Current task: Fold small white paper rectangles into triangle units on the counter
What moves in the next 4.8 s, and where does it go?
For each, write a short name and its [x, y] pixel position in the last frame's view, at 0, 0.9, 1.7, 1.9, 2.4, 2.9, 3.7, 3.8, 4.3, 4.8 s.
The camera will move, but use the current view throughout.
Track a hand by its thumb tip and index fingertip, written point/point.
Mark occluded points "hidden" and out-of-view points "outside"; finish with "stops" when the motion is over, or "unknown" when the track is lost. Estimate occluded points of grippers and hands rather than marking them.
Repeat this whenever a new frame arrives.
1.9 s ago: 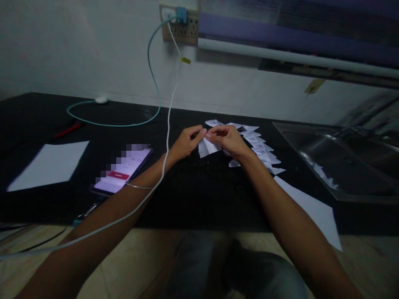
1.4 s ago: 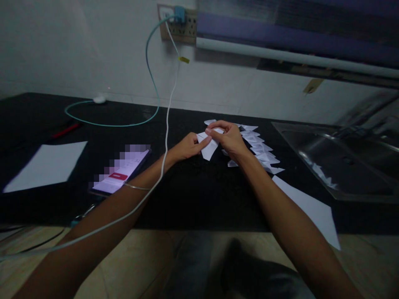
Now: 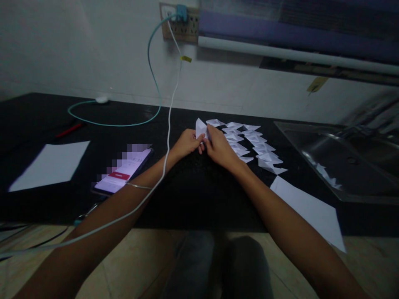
left hand: [210, 135]/[204, 147] [210, 135]/[202, 139] [212, 137]/[208, 145] [209, 135]/[207, 142] [204, 133]/[199, 141] [206, 134]/[198, 142] [207, 132]/[201, 140] [208, 134]/[203, 141] [212, 140]/[207, 147] [208, 138]/[206, 145]
right hand: [204, 138]/[199, 131] [202, 138]/[201, 119] [214, 134]/[209, 129] [213, 134]/[207, 130] [202, 143]/[202, 127] [198, 146]/[200, 129] [207, 140]/[202, 131] [210, 137]/[205, 133] [211, 136]/[212, 138] [213, 139]/[213, 140]

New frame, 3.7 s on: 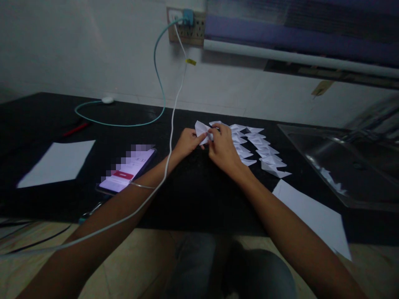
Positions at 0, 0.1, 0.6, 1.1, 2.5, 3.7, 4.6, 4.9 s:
small folded white paper: [203, 131] [204, 132] [209, 137] [209, 136] [209, 125] [213, 135] stops
left hand: [209, 134]/[203, 142] [211, 136]/[206, 143] [215, 142]/[210, 148] [211, 140]/[209, 146] [212, 128]/[209, 133] [211, 140]/[205, 134] [210, 137]/[208, 135] [209, 134]/[210, 132]
right hand: [210, 141]/[205, 132] [213, 139]/[207, 135] [214, 138]/[214, 140] [215, 141]/[216, 141] [214, 128]/[217, 131] [216, 134]/[217, 132] [216, 139]/[215, 136] [216, 135]/[214, 132]

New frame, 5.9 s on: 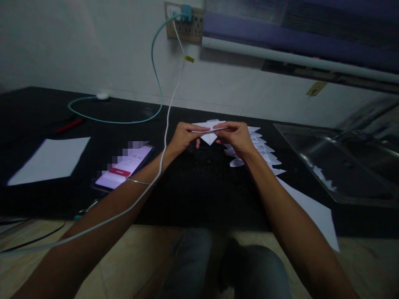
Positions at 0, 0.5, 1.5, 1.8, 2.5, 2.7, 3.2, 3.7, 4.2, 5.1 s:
left hand: [210, 131]/[211, 130] [206, 127]/[209, 121] [211, 134]/[207, 142] [211, 134]/[204, 146] [210, 128]/[200, 142] [208, 128]/[199, 146] [208, 127]/[210, 128] [207, 128]/[208, 124] [209, 122]/[208, 127] [203, 118]/[205, 115]
right hand: [213, 132]/[214, 128] [213, 132]/[214, 128] [210, 132]/[212, 129] [212, 133]/[213, 133] [217, 127]/[217, 132] [218, 126]/[220, 135] [217, 126]/[218, 127] [214, 124]/[214, 122] [215, 124]/[217, 126] [215, 127]/[218, 122]

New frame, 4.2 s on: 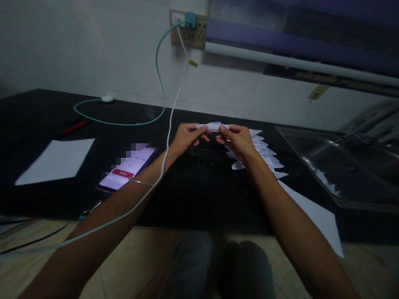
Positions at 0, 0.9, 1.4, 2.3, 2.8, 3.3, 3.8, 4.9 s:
small folded white paper: [213, 127] [211, 126] [207, 124] [202, 126] [206, 123] [200, 126] [202, 129] [200, 122]
left hand: [211, 125]/[210, 130] [206, 121]/[207, 118] [212, 131]/[210, 135] [196, 111]/[203, 129] [203, 113]/[207, 132] [199, 124]/[197, 132] [202, 132]/[199, 132] [208, 117]/[205, 129]
right hand: [217, 127]/[219, 129] [218, 129]/[221, 124] [214, 128]/[217, 129] [209, 130]/[212, 130] [212, 129]/[213, 131] [209, 135]/[207, 136] [208, 143]/[206, 137] [215, 127]/[213, 128]

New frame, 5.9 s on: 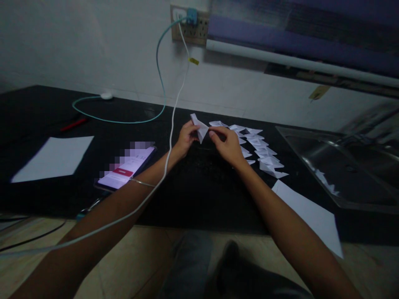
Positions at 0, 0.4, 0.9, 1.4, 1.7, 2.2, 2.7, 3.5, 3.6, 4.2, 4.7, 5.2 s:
small folded white paper: [201, 129] [206, 144] [207, 151] [209, 141] [209, 138] [210, 141] [212, 145] [210, 144] [208, 138] stops
left hand: [202, 126]/[201, 127] [211, 140]/[212, 142] [213, 147]/[213, 150] [213, 133]/[206, 143] [210, 130]/[208, 141] [212, 133]/[212, 142] [214, 140]/[212, 147] [211, 148]/[216, 146] [209, 145]/[214, 144] [206, 121]/[215, 137] [213, 134]/[213, 140] [213, 126]/[215, 137]
right hand: [209, 132]/[206, 131] [211, 132]/[213, 138] [213, 141]/[213, 143] [219, 128]/[219, 131] [214, 128]/[213, 131] [210, 131]/[212, 134] [213, 130]/[217, 138] [208, 131]/[212, 132] [204, 136]/[211, 130] [217, 132]/[213, 133] [215, 129]/[216, 132] [215, 131]/[217, 132]

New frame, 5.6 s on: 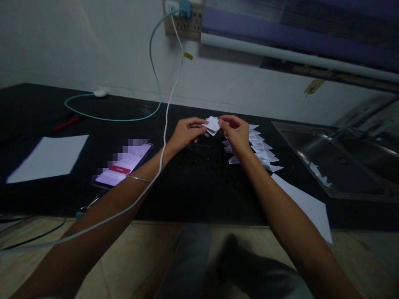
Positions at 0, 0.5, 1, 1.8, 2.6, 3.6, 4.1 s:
left hand: [209, 130]/[209, 124] [207, 125]/[205, 127] [207, 124]/[206, 127] [209, 128]/[207, 125] [211, 129]/[208, 133] [204, 119]/[206, 129] [206, 128]/[207, 124]
right hand: [218, 120]/[218, 120] [215, 123]/[213, 125] [212, 125]/[215, 128] [210, 125]/[215, 124] [209, 127]/[213, 127] [213, 119]/[212, 127] [214, 123]/[215, 121]

